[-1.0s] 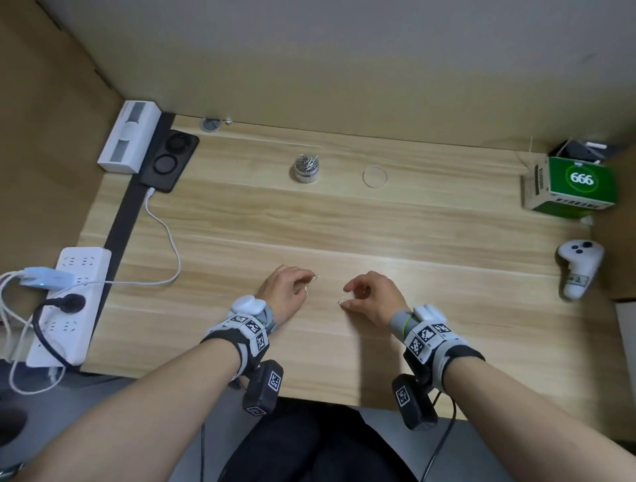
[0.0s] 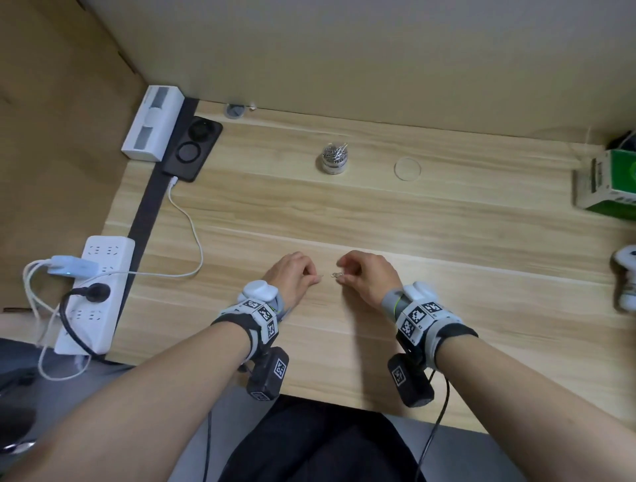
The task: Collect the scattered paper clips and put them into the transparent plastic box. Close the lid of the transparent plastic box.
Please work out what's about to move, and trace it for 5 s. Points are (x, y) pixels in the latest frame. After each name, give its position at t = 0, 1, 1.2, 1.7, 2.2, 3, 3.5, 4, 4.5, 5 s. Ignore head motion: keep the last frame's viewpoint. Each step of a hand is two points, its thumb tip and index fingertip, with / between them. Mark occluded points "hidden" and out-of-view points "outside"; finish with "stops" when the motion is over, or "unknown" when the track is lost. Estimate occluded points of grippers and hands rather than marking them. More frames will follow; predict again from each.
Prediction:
round transparent box of paper clips: (334, 158) (334, 158) (334, 158) (334, 158) (334, 158) (337, 156) (344, 163) (358, 185) stops
round transparent lid: (407, 169) (407, 169) (407, 169) (407, 169) (407, 169) (407, 169) (401, 173) (399, 183) (387, 178) (390, 178)
silver paper clip: (337, 275) (339, 253) (340, 256) (349, 262) (366, 185) (353, 137) (364, 147) (364, 147) (364, 147) (369, 155)
left hand: (321, 279)/(314, 279) (313, 284)/(310, 272) (313, 283)/(308, 279) (310, 271)/(308, 277) (327, 159)/(327, 166) (333, 148)/(329, 137) (350, 174)/(345, 148) (369, 193)/(363, 170) (365, 158)/(366, 152) (365, 164)/(362, 162)
right hand: (338, 280)/(340, 270) (341, 256)/(348, 257) (342, 258)/(350, 260) (348, 265)/(357, 268) (366, 194)/(372, 197) (359, 138)/(356, 140) (389, 183)/(409, 165) (387, 193)/(399, 173) (376, 189)/(394, 170) (378, 189)/(395, 171)

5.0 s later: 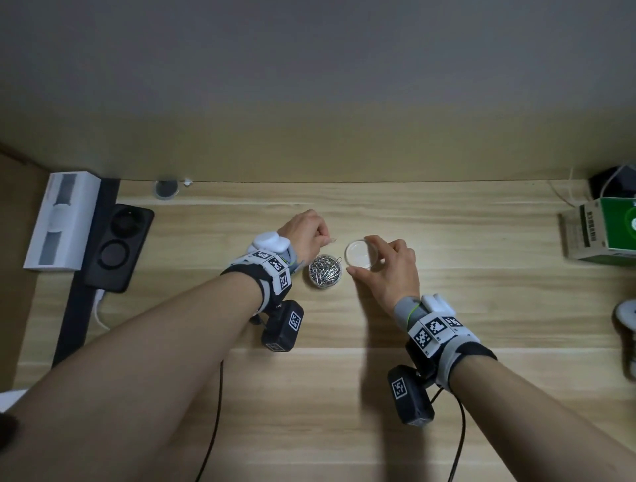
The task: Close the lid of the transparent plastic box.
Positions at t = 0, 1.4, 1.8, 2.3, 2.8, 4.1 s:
round transparent box of paper clips: (324, 270) (315, 270) (313, 271) (319, 272) (318, 271) (331, 203)
round transparent lid: (360, 254) (331, 266) (315, 267) (318, 270) (319, 268) (331, 200)
left hand: (329, 240)/(325, 240) (292, 271)/(303, 255) (292, 263)/(296, 257) (315, 272)/(315, 255) (311, 258)/(309, 258) (327, 198)/(322, 199)
right hand: (348, 269)/(365, 243) (321, 285)/(335, 242) (301, 288)/(319, 247) (332, 274)/(329, 254) (330, 273)/(329, 257) (344, 200)/(335, 194)

